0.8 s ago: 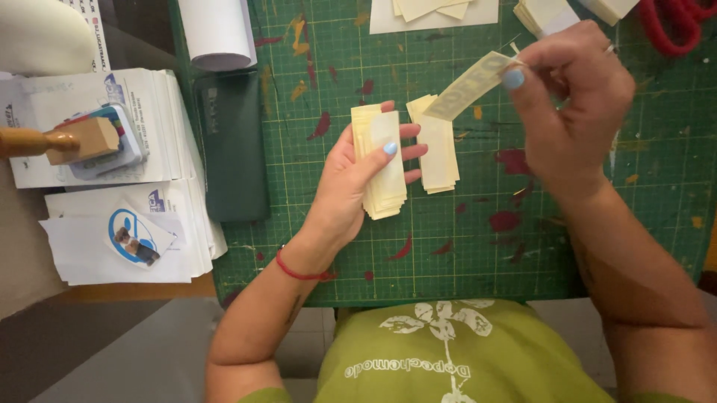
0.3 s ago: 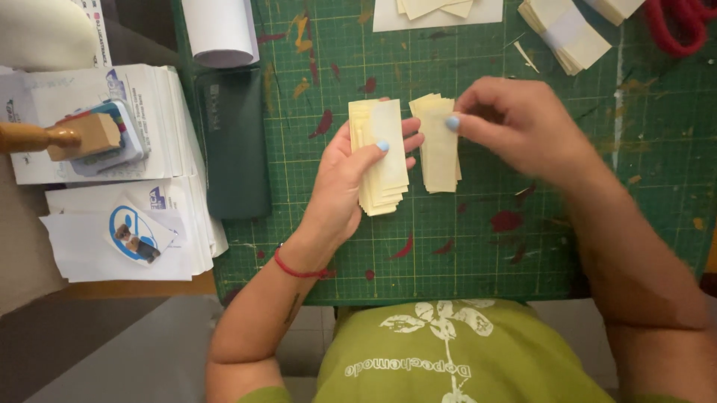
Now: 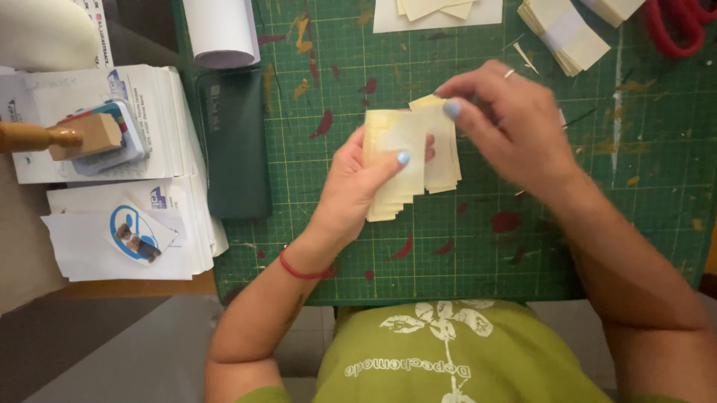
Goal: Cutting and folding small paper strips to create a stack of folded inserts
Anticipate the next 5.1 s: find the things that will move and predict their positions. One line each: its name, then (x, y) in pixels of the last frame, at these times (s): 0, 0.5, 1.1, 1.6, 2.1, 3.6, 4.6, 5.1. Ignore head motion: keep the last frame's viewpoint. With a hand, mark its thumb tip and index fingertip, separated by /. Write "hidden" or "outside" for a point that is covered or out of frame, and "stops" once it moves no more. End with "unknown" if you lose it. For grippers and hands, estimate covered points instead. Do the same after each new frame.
stack of cream paper strips: (387, 166) (380, 163) (376, 161) (377, 163) (370, 160) (385, 171) (374, 161) (368, 157)
cream paper strip: (406, 153) (465, 106) (436, 146) (440, 149) hidden hidden hidden hidden
cream paper strip: hidden (393, 153) (396, 149) (468, 94) (437, 144) hidden hidden hidden
cream paper strip: hidden hidden hidden (386, 162) (385, 144) (442, 157) (442, 157) hidden
cream paper strip: hidden hidden hidden hidden hidden (415, 156) (462, 102) (438, 145)
cream paper strip: hidden hidden hidden hidden hidden hidden (383, 153) (380, 133)
left hand: (407, 158)/(406, 120) (394, 141)/(392, 108) (389, 144)/(390, 115) (387, 142)/(392, 107) (383, 139)/(379, 101) (412, 162)/(405, 114) (388, 137)/(392, 107) (382, 140)/(379, 104)
right hand: (453, 103)/(443, 93) (506, 83)/(513, 85) (444, 112)/(453, 105) (525, 73)/(529, 84) (453, 117)/(457, 117) (428, 126)/(431, 118) (507, 69)/(508, 83) (451, 118)/(454, 116)

